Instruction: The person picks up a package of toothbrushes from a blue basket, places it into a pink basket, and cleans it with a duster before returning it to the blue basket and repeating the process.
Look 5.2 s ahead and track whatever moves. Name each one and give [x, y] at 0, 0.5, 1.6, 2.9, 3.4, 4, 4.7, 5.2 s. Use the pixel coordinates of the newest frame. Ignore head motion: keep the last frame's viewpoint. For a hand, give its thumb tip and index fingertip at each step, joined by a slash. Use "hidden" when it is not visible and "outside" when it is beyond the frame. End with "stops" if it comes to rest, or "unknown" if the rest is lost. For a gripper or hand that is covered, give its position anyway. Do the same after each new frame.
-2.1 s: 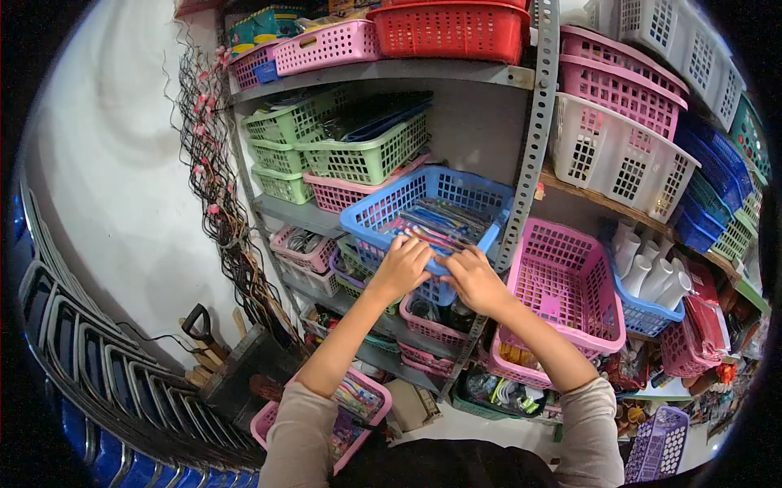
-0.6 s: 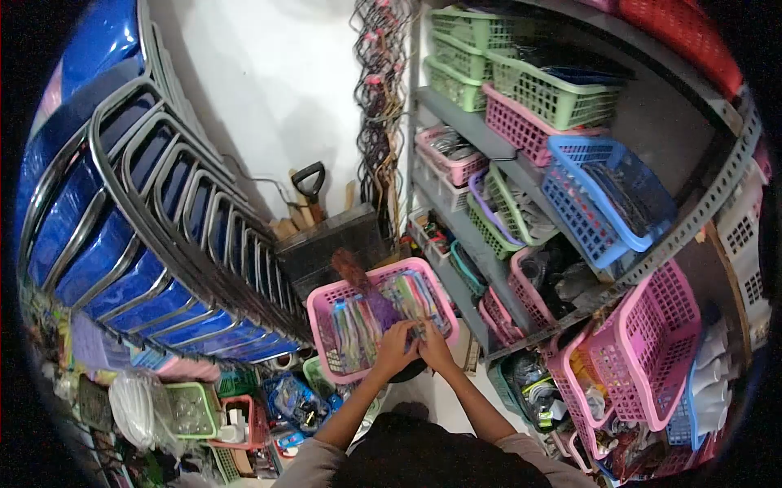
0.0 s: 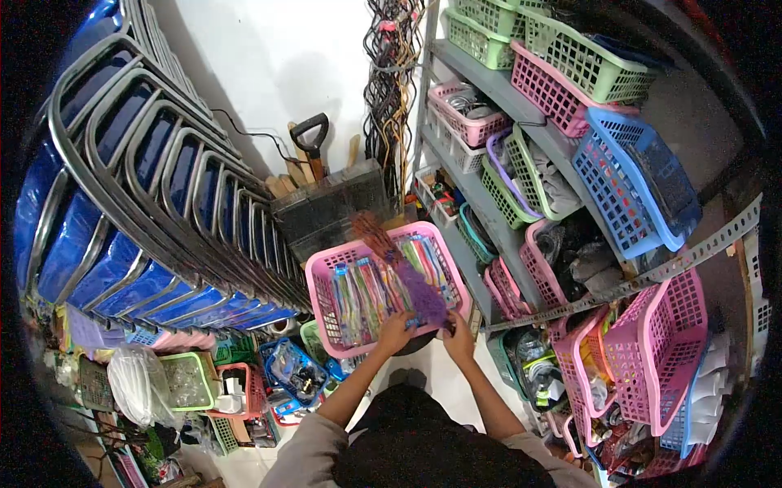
purple and brown duster: [403, 271] [467, 289] [433, 319] [442, 314] [475, 276] [428, 364] [424, 326] [415, 357]
toothbrush packs, green and pink: [389, 288] [415, 268] [371, 250] [381, 251] [387, 282] [374, 258] [371, 278] [382, 273]
left hand: [413, 326]/[412, 315] [443, 295]/[425, 291] [346, 285]/[358, 275] [337, 295]/[359, 288] [351, 296]/[375, 294] [345, 298]/[357, 287] [343, 281]/[385, 271] [354, 283]/[374, 270]
right hand: [446, 329]/[451, 310] [484, 354]/[492, 344] [517, 349]/[524, 340] [536, 350]/[537, 339] [545, 343]/[556, 342] [533, 368]/[538, 354] [520, 364]/[525, 351] [518, 367]/[522, 359]

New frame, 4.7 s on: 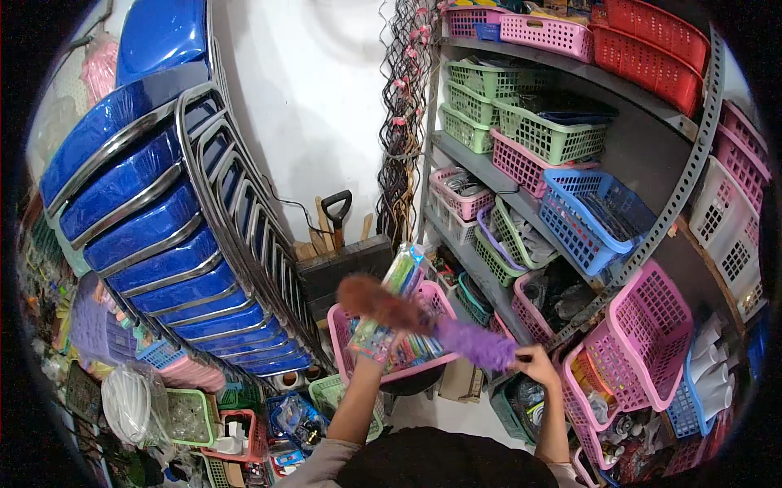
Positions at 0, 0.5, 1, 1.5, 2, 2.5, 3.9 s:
purple and brown duster: [431, 325] [425, 350] [440, 318] [455, 296] [415, 330] [411, 308] [445, 297]
toothbrush packs, green and pink: [391, 300] [398, 299] [391, 306] [389, 316] [377, 324] [374, 339] [569, 276]
left hand: [371, 298]/[403, 289] [378, 303]/[394, 292] [379, 302]/[393, 290] [370, 305]/[390, 294] [355, 326]/[373, 316] [361, 342]/[374, 327] [555, 272]/[560, 252]
right hand: [511, 363]/[513, 354] [510, 366]/[512, 360] [513, 363]/[517, 356] [513, 360]/[515, 351] [480, 367]/[477, 360] [434, 350]/[442, 347] [556, 313]/[574, 292]

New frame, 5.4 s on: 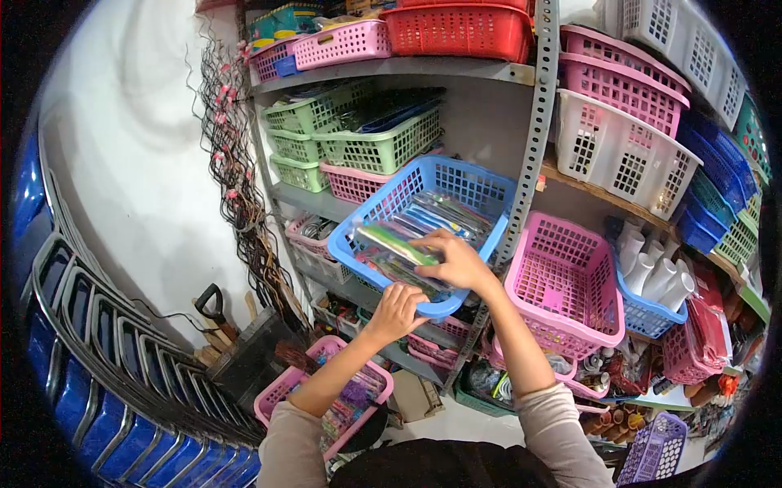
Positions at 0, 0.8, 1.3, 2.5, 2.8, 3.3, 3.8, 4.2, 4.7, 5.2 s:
blue plastic basket: [424, 229] [426, 228] [434, 218] [450, 212] stops
purple and brown duster: [320, 375] [320, 375] [320, 375] [320, 375] [317, 371] [316, 374] [305, 360] [275, 357] [272, 360] [276, 343]
toothbrush packs, pink, white and blue: hidden hidden hidden hidden [316, 410] [316, 410] [301, 409] [284, 388] [272, 380] [275, 376]
left hand: [429, 315]/[424, 297] [429, 307]/[424, 283] [441, 274]/[437, 240] [365, 406]/[349, 388] [349, 425]/[334, 417] [331, 419]/[322, 426] [310, 416]/[300, 416] [286, 407]/[279, 393] [255, 410]/[263, 397] [255, 406]/[264, 394]
right hand: [423, 271]/[417, 243] [426, 280]/[417, 270] [446, 263]/[448, 242] [362, 401]/[360, 382] [367, 406]/[365, 385] [367, 405]/[365, 386] [363, 391]/[362, 374] [369, 367]/[354, 346] [382, 364]/[356, 351] [388, 352]/[368, 336]

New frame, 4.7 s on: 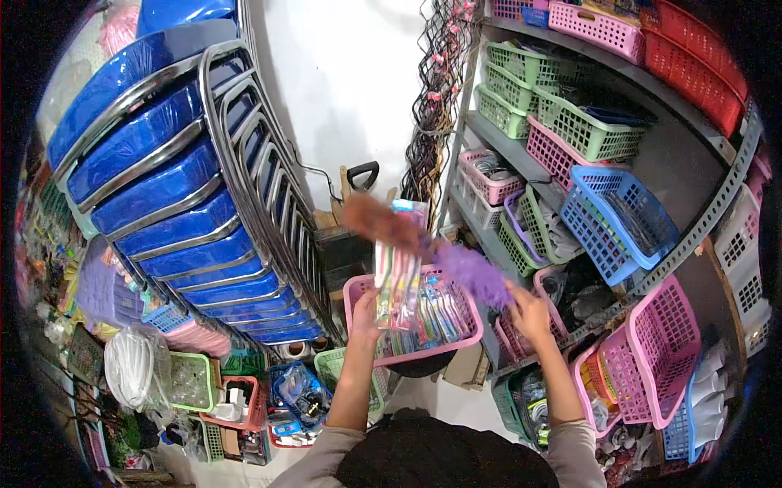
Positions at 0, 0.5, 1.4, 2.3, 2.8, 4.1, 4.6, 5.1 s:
purple and brown duster: [430, 250] [446, 237] [430, 296] [471, 232] [450, 251] [437, 293] [423, 309] [428, 259]
toothbrush packs, pink, white and blue: [400, 268] [408, 267] [414, 252] [413, 276] [405, 287] [403, 284] [396, 285] [392, 302]
left hand: [371, 286]/[384, 279] [377, 281]/[390, 276] [383, 276]/[400, 270] [404, 287]/[418, 280] [385, 278]/[394, 277] [381, 274]/[395, 270] [370, 278]/[383, 274] [377, 297]/[391, 298]
right hand: [508, 312]/[500, 287] [522, 304]/[519, 280] [524, 316]/[517, 292] [537, 302]/[540, 280] [527, 315]/[523, 290] [526, 319]/[521, 300] [509, 328]/[505, 309] [455, 321]/[462, 316]

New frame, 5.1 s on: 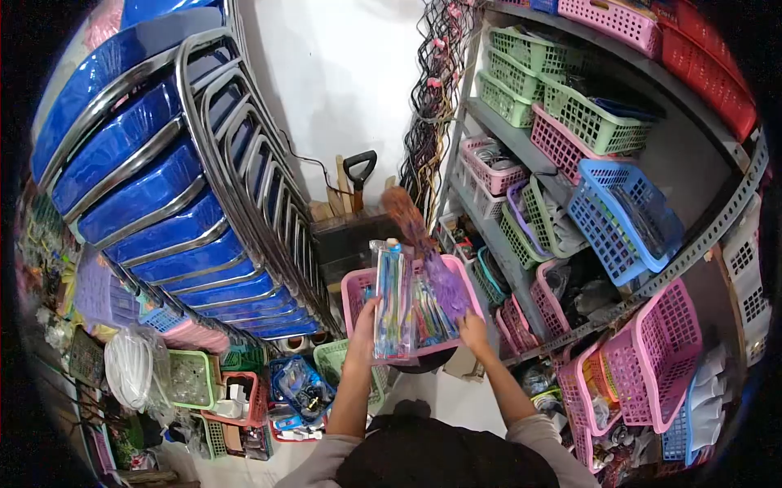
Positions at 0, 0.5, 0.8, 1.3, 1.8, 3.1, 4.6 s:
blue plastic basket: [623, 221] [623, 221] [623, 221] [623, 221] [623, 221] [592, 228] [615, 217]
purple and brown duster: [429, 254] [427, 283] stops
toothbrush packs, pink, white and blue: [392, 300] [392, 310] [414, 304] [515, 288] [614, 305] [622, 235] [636, 219]
left hand: [376, 297]/[391, 297] [375, 307]/[391, 307] [399, 299]/[421, 299] [493, 285]/[514, 283] [588, 284]/[595, 271] [567, 311]/[572, 296] [616, 264]/[630, 246]
right hand: [456, 319]/[463, 313] [442, 329]/[450, 328] [449, 312]/[459, 300] [498, 326]/[529, 298] [594, 345]/[612, 330] [628, 276]/[638, 256] [625, 259]/[635, 252]

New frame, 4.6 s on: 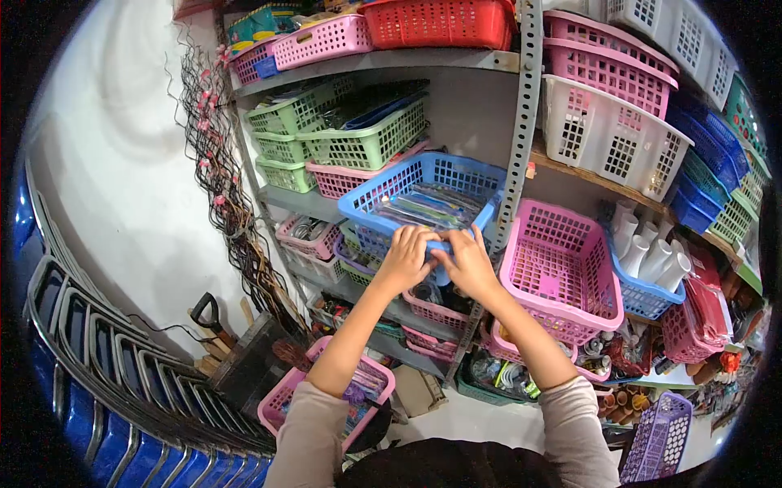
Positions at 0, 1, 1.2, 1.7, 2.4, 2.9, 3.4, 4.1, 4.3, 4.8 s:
purple and brown duster: [315, 371] [315, 371] [315, 371] [323, 369] [355, 370] [314, 344] [294, 337] [327, 415] [288, 331] [311, 390]
toothbrush packs, red and green with blue label: hidden hidden hidden [325, 399] [316, 397] [281, 395] [279, 398] [271, 386] [278, 396] [274, 390]
left hand: [435, 259]/[434, 237] [379, 360]/[365, 339] [362, 389]/[350, 376] [350, 406]/[343, 409] [326, 409]/[312, 404] [269, 408]/[275, 397] [260, 413]/[266, 403] stops
right hand: [436, 253]/[442, 238] [377, 353]/[373, 341] [360, 386]/[356, 376] [368, 396]/[364, 382] [406, 396]/[407, 383] [395, 370]/[385, 352] [392, 354]/[376, 336] [396, 359]/[375, 352] [389, 342]/[376, 327] [396, 350]/[376, 335]

